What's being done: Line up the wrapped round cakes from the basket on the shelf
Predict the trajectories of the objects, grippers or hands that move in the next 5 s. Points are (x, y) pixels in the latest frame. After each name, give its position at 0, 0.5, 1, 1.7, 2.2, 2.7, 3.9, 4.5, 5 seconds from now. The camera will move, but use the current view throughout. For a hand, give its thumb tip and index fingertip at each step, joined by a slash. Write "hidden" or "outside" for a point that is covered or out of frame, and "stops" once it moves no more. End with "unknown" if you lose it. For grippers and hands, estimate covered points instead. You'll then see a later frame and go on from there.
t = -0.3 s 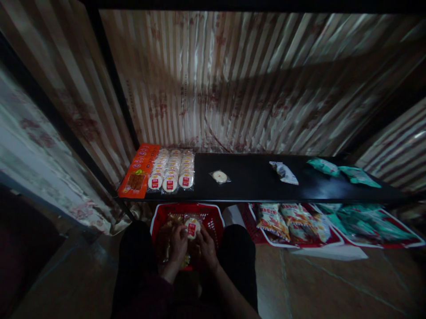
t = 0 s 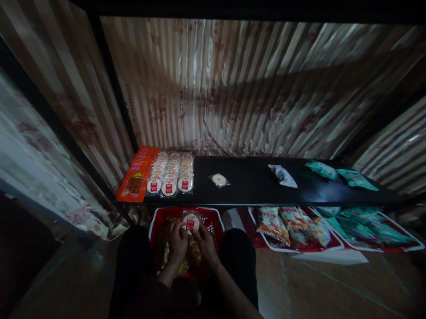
wrapped round white cake with red label: (190, 223) (188, 204) (186, 191) (187, 190) (186, 188) (185, 186) stops
left hand: (181, 229)/(186, 225) (181, 214)/(183, 205) (180, 203)/(182, 192) (182, 201)/(185, 192) (182, 204)/(185, 193) (177, 199)/(178, 188) (176, 194)/(174, 182) stops
right hand: (194, 229)/(193, 221) (192, 207)/(192, 199) (193, 195)/(192, 191) (192, 192)/(192, 190) (191, 191)/(192, 182) (186, 190)/(186, 181) (182, 187)/(184, 177) (184, 185)/(188, 175) (185, 182)/(189, 175)

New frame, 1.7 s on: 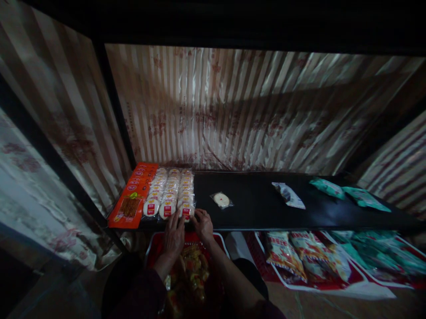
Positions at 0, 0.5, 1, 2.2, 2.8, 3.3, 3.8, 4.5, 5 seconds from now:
wrapped round white cake with red label: (186, 213) (185, 211) (184, 208) stops
left hand: (181, 226)/(185, 215) (181, 229)/(185, 216) (175, 224)/(177, 210) (175, 217)/(173, 204) (176, 218)/(173, 204) (176, 218)/(176, 204) (175, 218)/(172, 203) (162, 210)/(158, 199) (168, 209)/(161, 197)
right hand: (192, 215)/(192, 212) (191, 214)/(192, 204) (185, 212)/(186, 202) (182, 209)/(183, 197) (183, 206)/(187, 195) (184, 203)/(189, 194) stops

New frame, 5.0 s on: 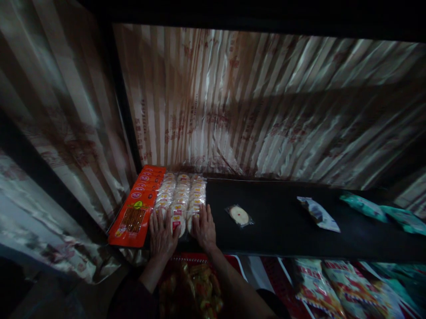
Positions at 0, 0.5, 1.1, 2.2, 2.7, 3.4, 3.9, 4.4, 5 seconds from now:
left hand: (177, 225)/(169, 210) (177, 225)/(169, 210) (176, 225)/(171, 210) (182, 209)/(181, 196) (178, 201)/(176, 189) (182, 199)/(180, 189) (180, 202)/(178, 190) (190, 243)/(187, 226) (191, 229)/(187, 215)
right hand: (196, 216)/(202, 205) (197, 209)/(202, 201) (198, 204)/(202, 195) (186, 203)/(189, 193) (191, 196)/(194, 187) (193, 192)/(195, 184) (199, 194)/(199, 187) (205, 223)/(207, 215) (200, 227)/(202, 215)

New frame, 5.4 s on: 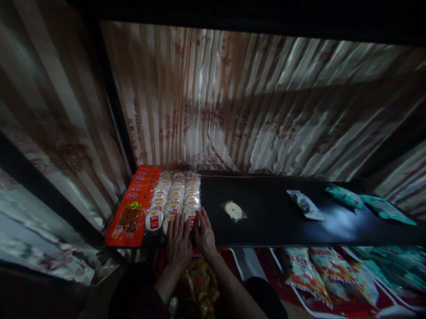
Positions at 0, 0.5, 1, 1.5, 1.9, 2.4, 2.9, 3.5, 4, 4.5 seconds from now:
wrapped round white cake with red label: (233, 210) (233, 210) (233, 210) (233, 210) (231, 208) (225, 229) (209, 258) (192, 314) (196, 315) (194, 317)
left hand: (187, 234)/(190, 219) (177, 238)/(175, 222) (173, 233)/(175, 218) (179, 234)/(175, 217) (179, 235)/(175, 218) (178, 292)/(179, 270) (178, 303)/(181, 297) (185, 312)/(183, 307) outside/(184, 295) (186, 312)/(183, 305)
right hand: (197, 223)/(197, 211) (195, 224)/(198, 212) (195, 224)/(197, 212) (197, 225)/(199, 211) (230, 217)/(230, 208) (223, 245)/(223, 227) (216, 279)/(209, 259) outside (209, 314)/(205, 305) (209, 310)/(205, 302)

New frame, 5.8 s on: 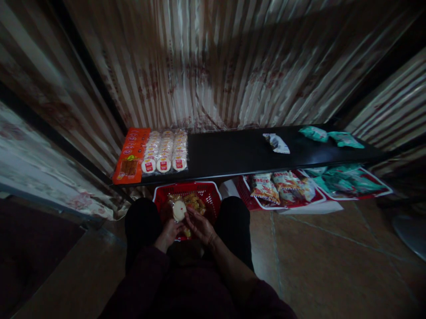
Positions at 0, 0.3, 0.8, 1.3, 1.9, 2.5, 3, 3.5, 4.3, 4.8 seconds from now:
wrapped round white cake with red label: (179, 211) (180, 211) (181, 208) (186, 211) (187, 211) (186, 210) (187, 210) (186, 209) (176, 189) (173, 179)
left hand: (179, 219)/(182, 212) (180, 219)/(183, 214) (183, 218)/(181, 216) (182, 218)/(180, 212) (180, 212)/(180, 213) (181, 213)/(179, 212) (180, 210)/(180, 211) (181, 209)/(181, 211) (169, 191)/(170, 192) (164, 182)/(166, 181)

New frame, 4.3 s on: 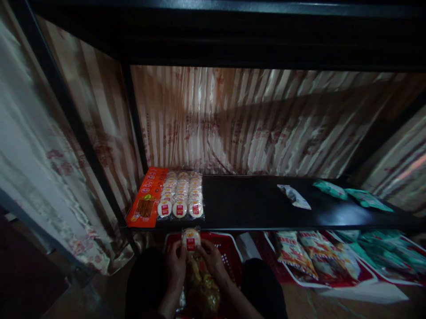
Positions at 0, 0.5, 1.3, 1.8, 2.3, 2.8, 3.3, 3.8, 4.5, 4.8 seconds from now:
wrapped round white cake with red label: (191, 241) (188, 228) (183, 218) (181, 213) (180, 212) stops
left hand: (184, 244)/(183, 244) (180, 231)/(180, 230) (175, 221)/(176, 219) (174, 217)/(173, 214) (177, 218)/(176, 209) (180, 219)/(180, 212) (180, 219)/(181, 211) (180, 217)/(181, 210) stops
right hand: (196, 246)/(195, 242) (193, 232)/(192, 229) (189, 221)/(187, 219) (187, 216)/(186, 216) (187, 217)/(186, 217) (191, 216)/(189, 213) (196, 207)/(197, 197) (194, 209)/(194, 200) stops

